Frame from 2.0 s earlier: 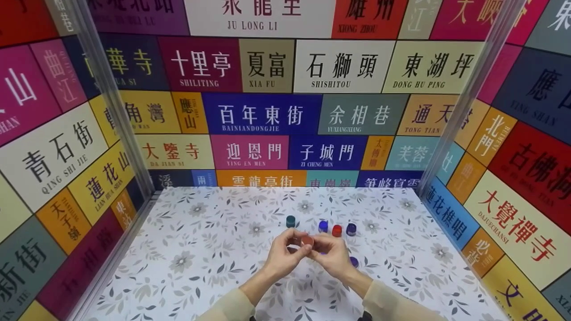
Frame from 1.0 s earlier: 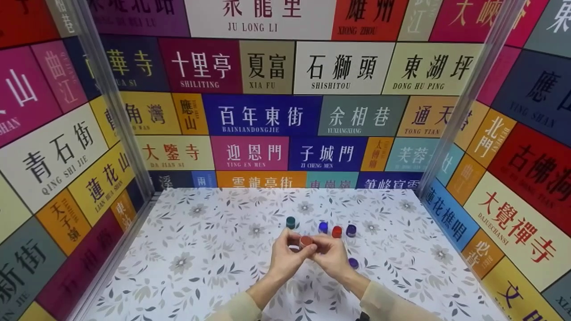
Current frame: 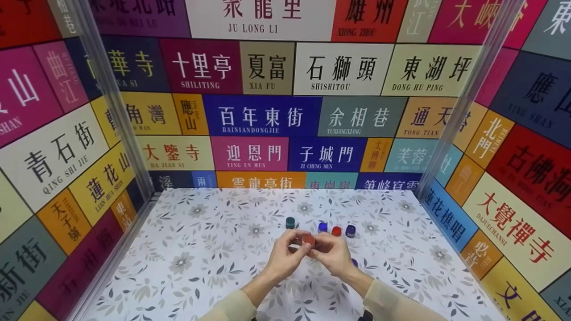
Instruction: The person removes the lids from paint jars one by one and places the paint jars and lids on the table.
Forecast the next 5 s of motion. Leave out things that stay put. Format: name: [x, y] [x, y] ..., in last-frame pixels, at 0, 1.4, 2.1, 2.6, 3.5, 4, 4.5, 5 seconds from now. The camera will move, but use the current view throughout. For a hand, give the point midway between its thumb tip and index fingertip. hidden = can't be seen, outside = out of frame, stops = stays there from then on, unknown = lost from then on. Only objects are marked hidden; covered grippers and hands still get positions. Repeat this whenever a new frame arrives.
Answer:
brown paint jar: [309, 242] [309, 241] [310, 239] [308, 238] [315, 235] [314, 230] [315, 226] [311, 222]
brown jar lid: [308, 238] [307, 238] [308, 236] [306, 235] [295, 235] [300, 241] [305, 248] [308, 249]
left hand: [316, 236] [317, 234] [317, 234] [315, 232] [305, 231] [309, 239] [313, 247] [315, 249]
right hand: [311, 241] [312, 238] [312, 239] [311, 239] [316, 231] [316, 227] [315, 224] [312, 220]

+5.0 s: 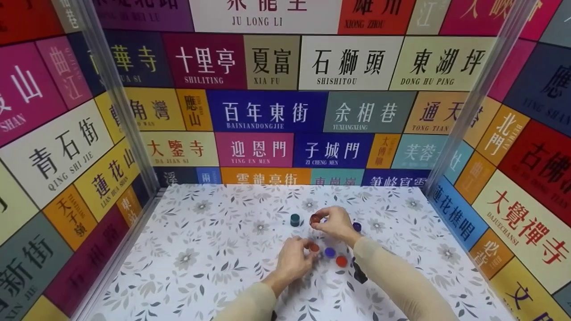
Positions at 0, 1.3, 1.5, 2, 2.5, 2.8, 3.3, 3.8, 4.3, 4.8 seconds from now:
left hand: [320, 247] [314, 248] [315, 249] [315, 249] [314, 249] [313, 243] [306, 237] [299, 229] [297, 221] [298, 217]

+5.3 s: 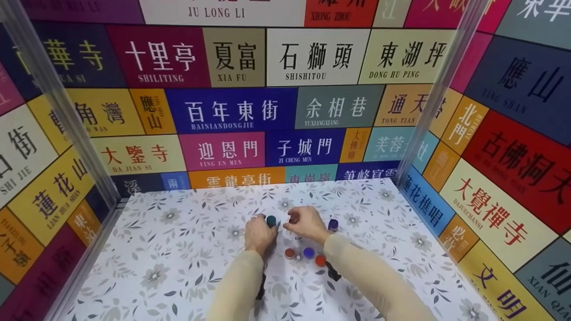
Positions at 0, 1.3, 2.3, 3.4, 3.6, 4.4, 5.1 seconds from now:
green paint jar with lid: [271, 221] [270, 221] [271, 221] [275, 234] [275, 235] [276, 241] [278, 246]
left hand: [276, 219] [277, 220] [280, 220] [284, 231] [283, 234] [287, 238] [289, 243]
right hand: [291, 217] [289, 213] [282, 212] [277, 228] [277, 230] [278, 236] [281, 240]

